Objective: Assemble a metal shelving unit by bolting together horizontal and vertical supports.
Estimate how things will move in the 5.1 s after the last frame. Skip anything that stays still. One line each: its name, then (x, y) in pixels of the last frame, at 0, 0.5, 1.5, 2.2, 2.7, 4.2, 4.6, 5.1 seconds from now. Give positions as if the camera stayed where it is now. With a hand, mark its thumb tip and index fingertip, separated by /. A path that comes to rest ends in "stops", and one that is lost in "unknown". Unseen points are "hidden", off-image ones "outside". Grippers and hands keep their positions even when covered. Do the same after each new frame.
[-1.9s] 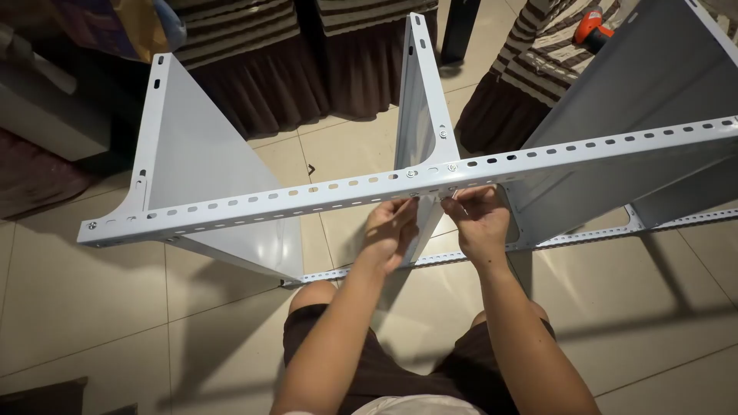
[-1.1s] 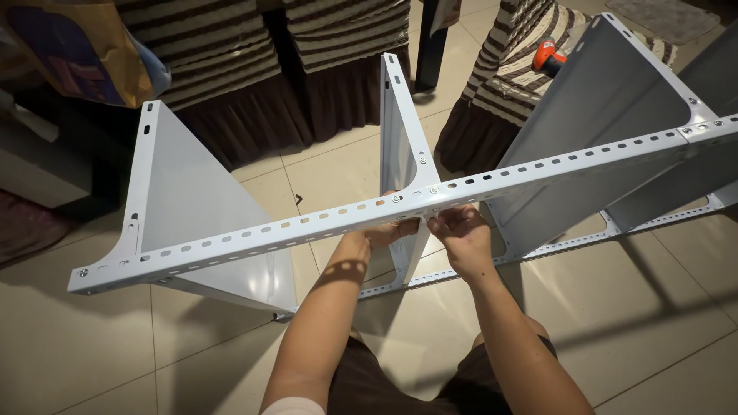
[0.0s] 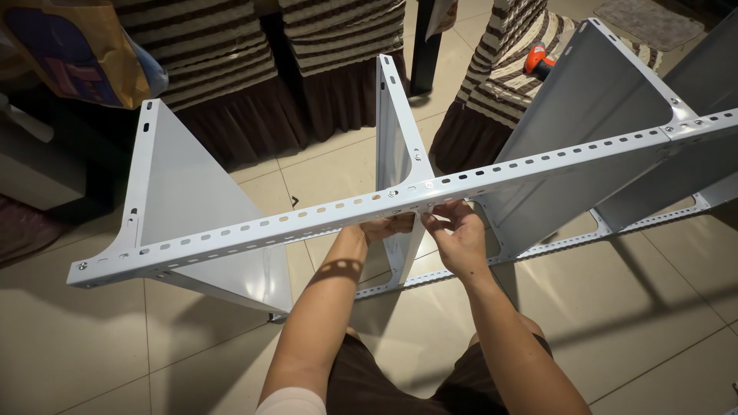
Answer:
left hand: (414, 203)/(408, 209) (412, 204)/(406, 209) (410, 205)/(403, 213) (413, 203)/(408, 207) (418, 200)/(422, 204) (402, 191)/(407, 193) (411, 196)/(416, 196) (401, 212)/(402, 199)
right hand: (426, 217)/(433, 208) (422, 215)/(430, 209) (421, 217)/(430, 210) (423, 216)/(429, 211) (429, 214)/(455, 208) (429, 224)/(429, 180) stops

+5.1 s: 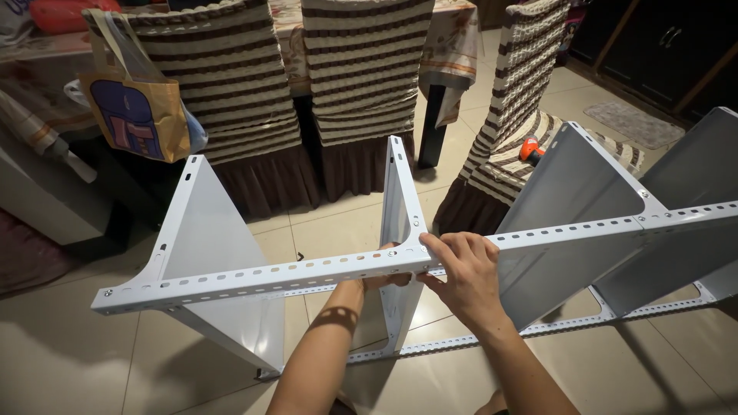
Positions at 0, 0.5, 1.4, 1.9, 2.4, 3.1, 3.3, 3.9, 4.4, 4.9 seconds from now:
left hand: (402, 269)/(404, 257) (403, 246)/(410, 247) (387, 310)/(395, 298) (405, 312)/(405, 305) (388, 251)/(394, 251) (419, 243)/(423, 248) (423, 248)/(425, 254) (417, 238)/(422, 241) stops
right hand: (424, 278)/(426, 236) (422, 277)/(423, 234) (406, 310)/(405, 304) (410, 303)/(406, 315) (437, 264)/(446, 249) (425, 264)/(433, 240) (425, 265)/(434, 241) (426, 263)/(427, 239) stops

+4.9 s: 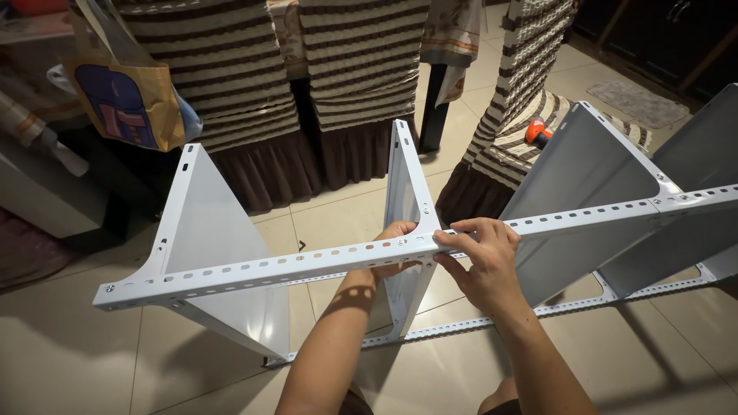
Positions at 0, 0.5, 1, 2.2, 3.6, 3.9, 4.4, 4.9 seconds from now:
left hand: (424, 230)/(432, 231) (425, 231)/(433, 233) (412, 237)/(432, 233) (387, 266)/(399, 274) (423, 226)/(429, 228) (428, 234)/(433, 239) (428, 240)/(428, 245) (430, 244)/(432, 249)

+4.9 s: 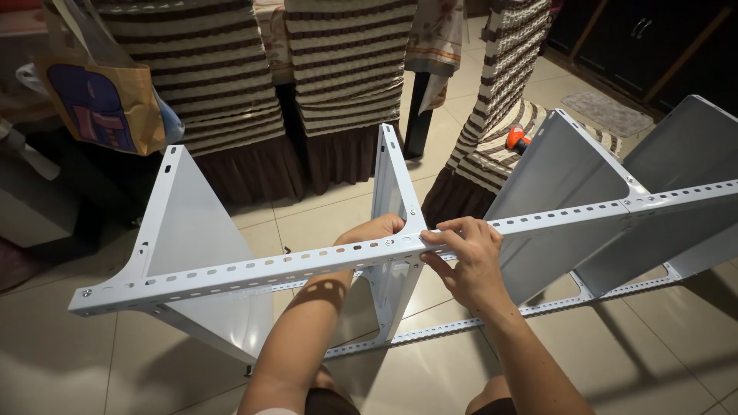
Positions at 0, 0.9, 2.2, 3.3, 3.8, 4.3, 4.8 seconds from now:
left hand: (415, 246)/(417, 251) (412, 232)/(412, 238) (409, 231)/(415, 235) (408, 226)/(417, 231) (400, 226)/(410, 232) stops

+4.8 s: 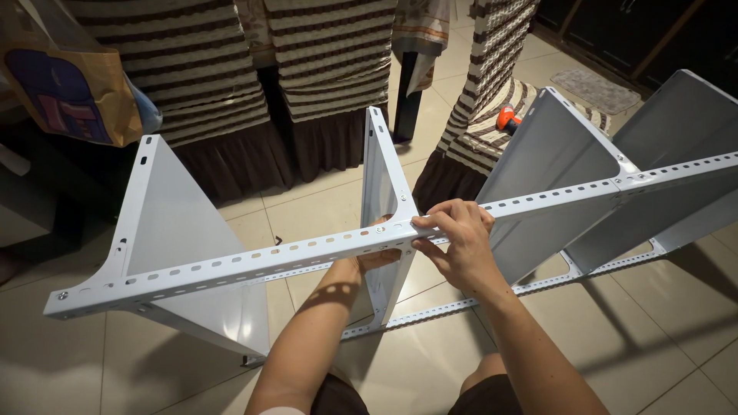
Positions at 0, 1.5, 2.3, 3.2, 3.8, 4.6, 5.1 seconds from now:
left hand: (391, 216)/(402, 218) (390, 226)/(408, 235) (400, 234)/(403, 231) (398, 232)/(408, 231) (402, 235)/(411, 235) stops

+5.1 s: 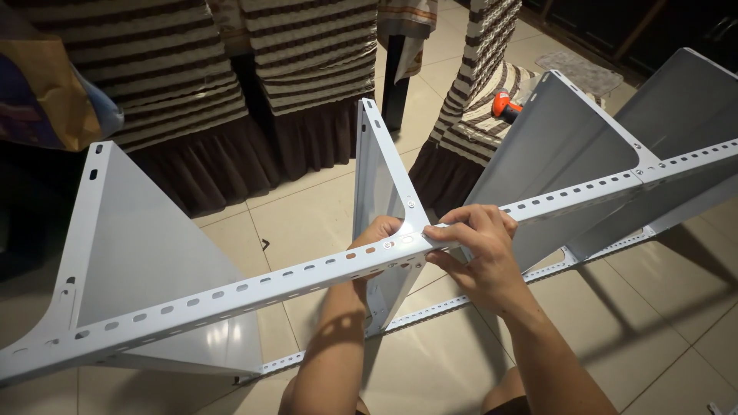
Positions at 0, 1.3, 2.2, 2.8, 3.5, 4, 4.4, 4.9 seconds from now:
left hand: (412, 244)/(420, 241) (415, 246)/(419, 243) (414, 244)/(419, 240) (415, 243)/(420, 238) (413, 246)/(420, 241) (368, 248)/(395, 230) (407, 266)/(398, 231) (403, 250)/(398, 239)
right hand: (428, 260)/(429, 234) (424, 265)/(424, 237) (425, 262)/(425, 236) (427, 261)/(426, 236) (427, 261)/(426, 235) (425, 256)/(424, 233) (422, 242)/(426, 219) (429, 240)/(413, 228)

